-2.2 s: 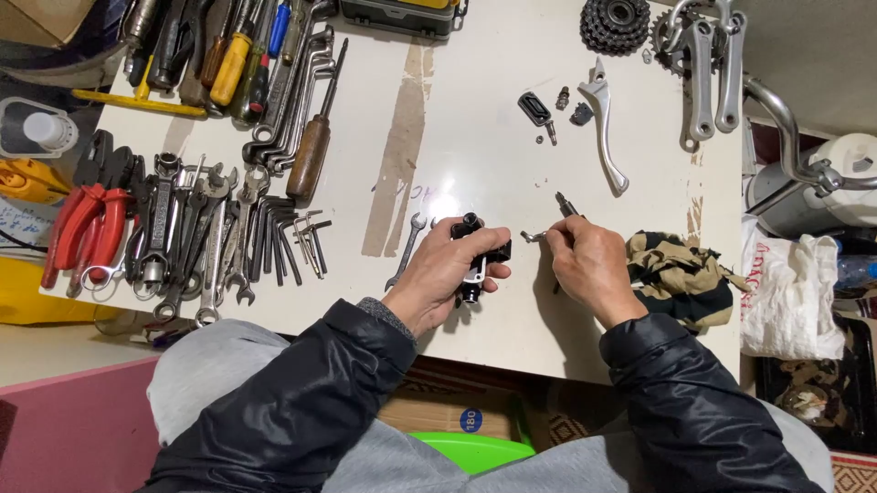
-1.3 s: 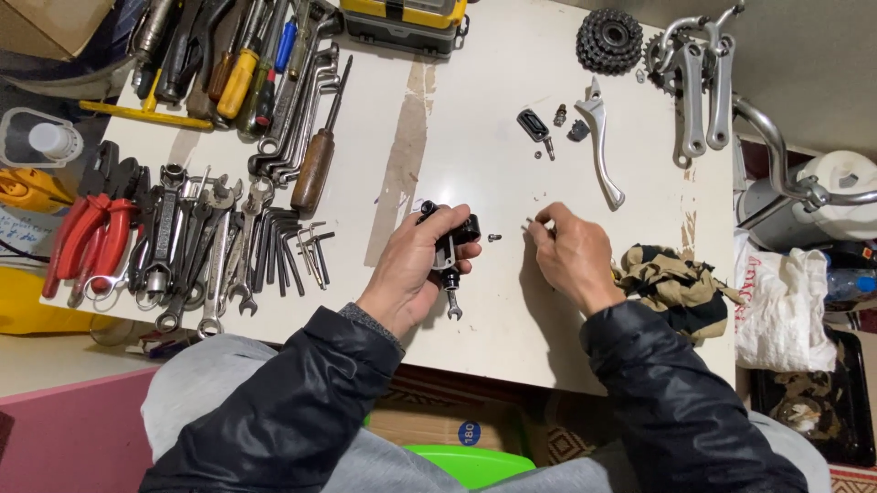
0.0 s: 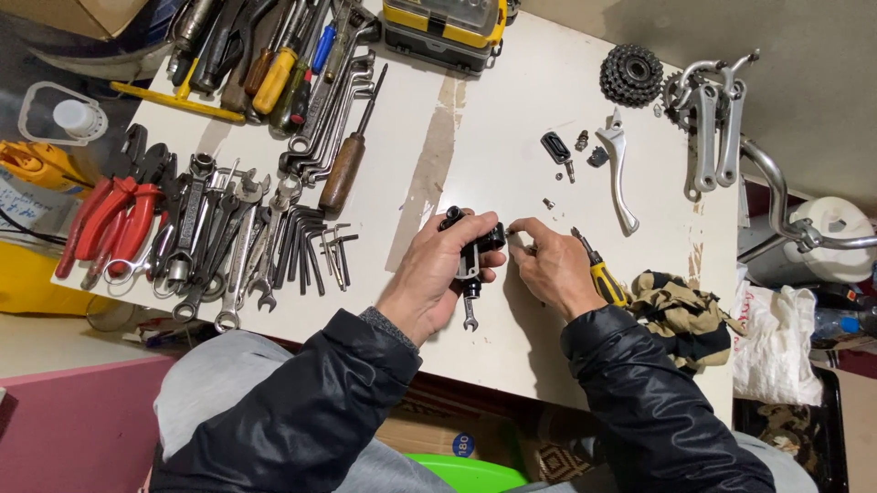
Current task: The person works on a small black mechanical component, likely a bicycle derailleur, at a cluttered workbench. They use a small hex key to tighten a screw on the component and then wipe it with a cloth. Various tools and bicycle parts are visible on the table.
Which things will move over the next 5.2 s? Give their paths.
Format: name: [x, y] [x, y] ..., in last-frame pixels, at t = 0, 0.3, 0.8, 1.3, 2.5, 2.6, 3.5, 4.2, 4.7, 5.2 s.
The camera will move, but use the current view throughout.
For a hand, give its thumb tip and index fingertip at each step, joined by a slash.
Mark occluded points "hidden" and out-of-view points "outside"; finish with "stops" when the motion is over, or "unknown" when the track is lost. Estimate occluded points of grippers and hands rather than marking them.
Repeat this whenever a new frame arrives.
black brake master cylinder body: [471, 249] [471, 249] [476, 254] [489, 265] [501, 257] [504, 256] [479, 241] [260, 123] [212, 122] [122, 117]
small black oval cover plate: [495, 236] [495, 237] [501, 240] [513, 249] [572, 200] stops
small metal screw: [511, 233] [509, 232] [533, 212] [531, 223] stops
L-shaped hex key: [570, 295] [570, 295] [570, 295] [570, 295] [570, 295] [570, 295] [575, 302] [526, 327] [349, 285] [331, 263]
left hand: [497, 217]/[476, 219] [496, 216]/[477, 219] [501, 217]/[486, 224] [518, 232]/[501, 239] [511, 233]/[523, 219] [509, 239]/[526, 216] [469, 193]/[496, 208] [191, 67]/[266, 76] [129, 67]/[211, 76] outside/[114, 64]
right hand: [517, 250]/[513, 229] [513, 245]/[506, 232] [533, 214]/[536, 202] [518, 271]/[520, 247] [569, 253]/[561, 258] [556, 279]/[551, 280] [549, 330]/[546, 314] [536, 313]/[541, 309] [400, 275]/[406, 263] [383, 236]/[388, 231]

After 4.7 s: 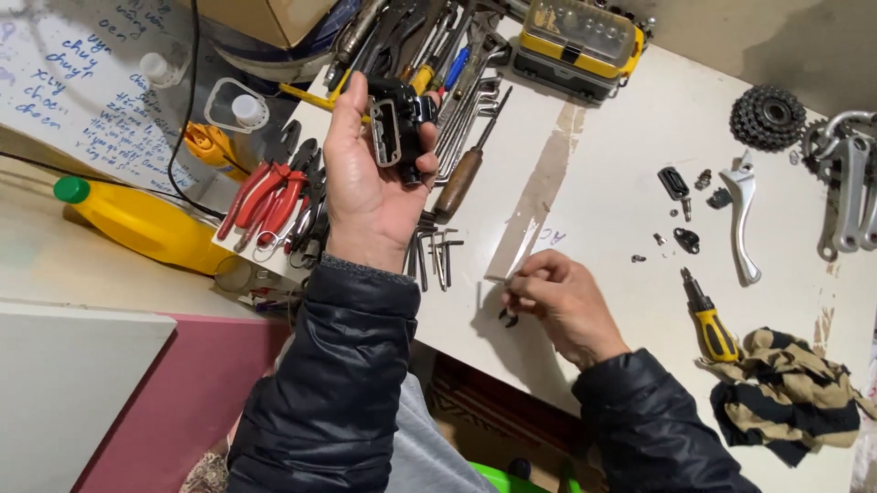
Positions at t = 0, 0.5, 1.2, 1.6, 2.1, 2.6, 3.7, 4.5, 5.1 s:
black brake master cylinder body: [397, 127] [331, 117] [240, 125] [171, 142] [152, 148] [150, 152] [163, 150] [177, 148] [181, 148]
L-shaped hex key: [491, 285] [462, 262] [437, 252] stops
left hand: [354, 78]/[402, 89] [266, 77]/[331, 74] [165, 111]/[238, 82] [87, 144]/[160, 97] [71, 152]/[146, 108] [73, 154]/[146, 112] [83, 149]/[162, 111] [98, 147]/[172, 111] [102, 143]/[175, 111]
right hand: [512, 286]/[520, 275] [494, 246]/[502, 243] [456, 238]/[456, 228] [413, 220]/[408, 214] [375, 235]/[369, 227] [346, 268]/[346, 253] [319, 271]/[326, 255] [326, 275]/[326, 254] [341, 291]/[342, 266]

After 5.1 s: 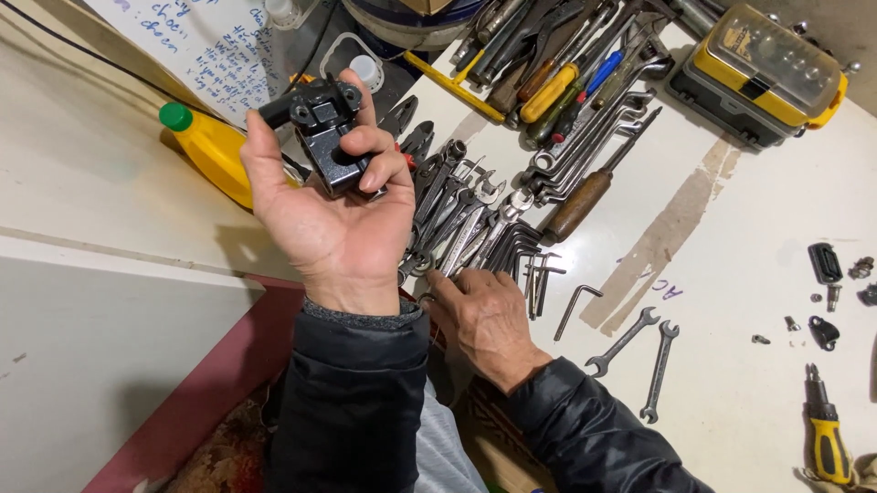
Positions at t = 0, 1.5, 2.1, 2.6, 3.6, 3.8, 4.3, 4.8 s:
left hand: [254, 117]/[327, 88] [266, 118]/[341, 84] [268, 118]/[346, 84] [266, 120]/[350, 87] [264, 123]/[345, 85] [260, 123]/[348, 88] [259, 127]/[341, 90] [249, 126]/[324, 90]
right hand: [427, 301]/[434, 275] [475, 247]/[446, 210] [497, 241]/[473, 233] [490, 218]/[487, 211] [463, 198]/[457, 210] [451, 216]/[449, 218] [452, 224]/[446, 221] [478, 226]/[450, 222]

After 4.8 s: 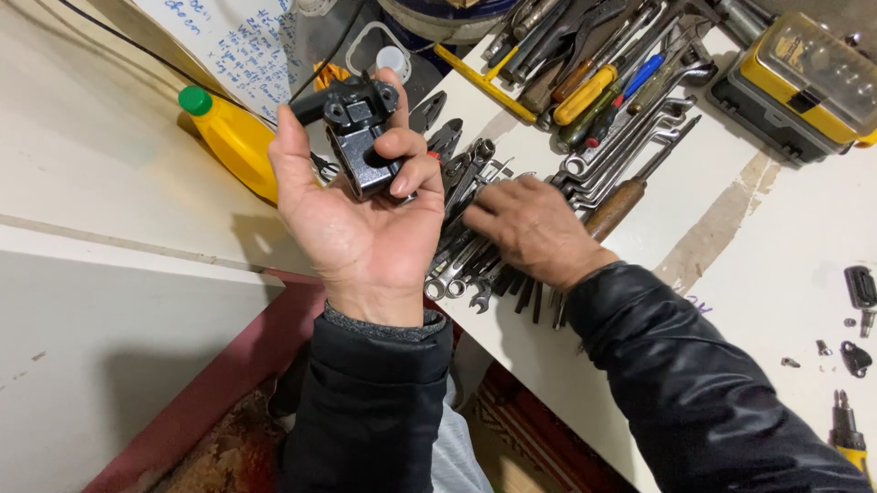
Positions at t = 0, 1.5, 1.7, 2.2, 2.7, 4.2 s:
black brake master cylinder body: [359, 133] [375, 135] [382, 136] [381, 138] [372, 137] [364, 138]
left hand: [286, 113]/[362, 79] [309, 116]/[385, 80] [313, 116]/[396, 86] [312, 118]/[392, 84] [302, 117]/[386, 84] [293, 119]/[371, 83]
right hand: [502, 226]/[473, 221] [491, 321]/[494, 298] [492, 306]/[499, 269] [497, 304]/[506, 265] [496, 290]/[488, 256] [438, 282]/[450, 243]

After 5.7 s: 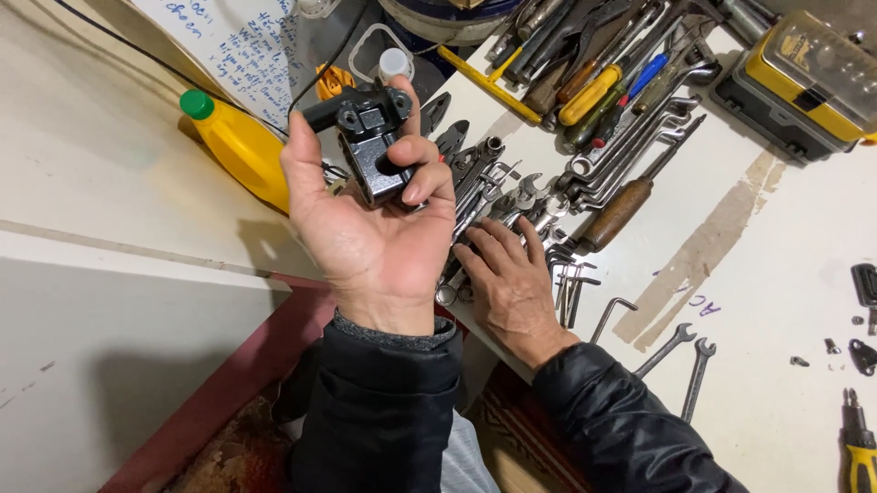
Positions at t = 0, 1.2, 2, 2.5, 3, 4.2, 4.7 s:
black brake master cylinder body: [374, 141] [737, 343] [688, 396] [649, 390] [640, 397] [625, 405] [624, 410]
left hand: [301, 122]/[384, 88] [782, 335]/[743, 316] [448, 229]/[428, 215] [442, 227]/[423, 201] [429, 218]/[423, 216] [423, 233]/[402, 207] [446, 244]/[430, 231]
right hand: [473, 263]/[459, 249] [744, 373]/[751, 313] [702, 402]/[714, 369] [661, 390]/[668, 360] [654, 399]/[658, 363] [634, 404]/[638, 371] [634, 407]/[635, 377]

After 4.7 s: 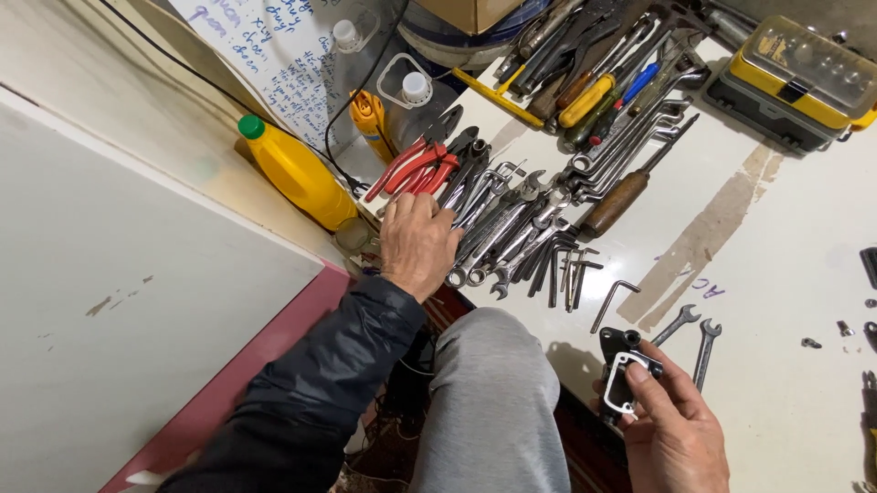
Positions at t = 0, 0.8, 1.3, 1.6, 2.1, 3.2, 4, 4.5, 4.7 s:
black brake master cylinder body: [626, 374] [630, 378] [625, 379] [624, 380] [631, 382] [824, 443] [838, 439] [838, 439] [826, 438]
dark metal tweezers: hidden hidden hidden hidden [481, 166] [724, 286] [806, 446] [862, 481] outside
left hand: [461, 233]/[446, 220] [463, 216]/[448, 228] [454, 207]/[461, 224] [460, 204]/[466, 219] [476, 176]/[475, 190] [729, 263]/[727, 269] [833, 430]/[803, 410] outside/[865, 452] [847, 452]/[803, 389]
right hand: [634, 368]/[637, 346] [637, 372]/[640, 351] [630, 373]/[631, 350] [629, 373]/[634, 351] [637, 377]/[637, 356] [817, 436]/[849, 415] outside/[853, 428] outside outside

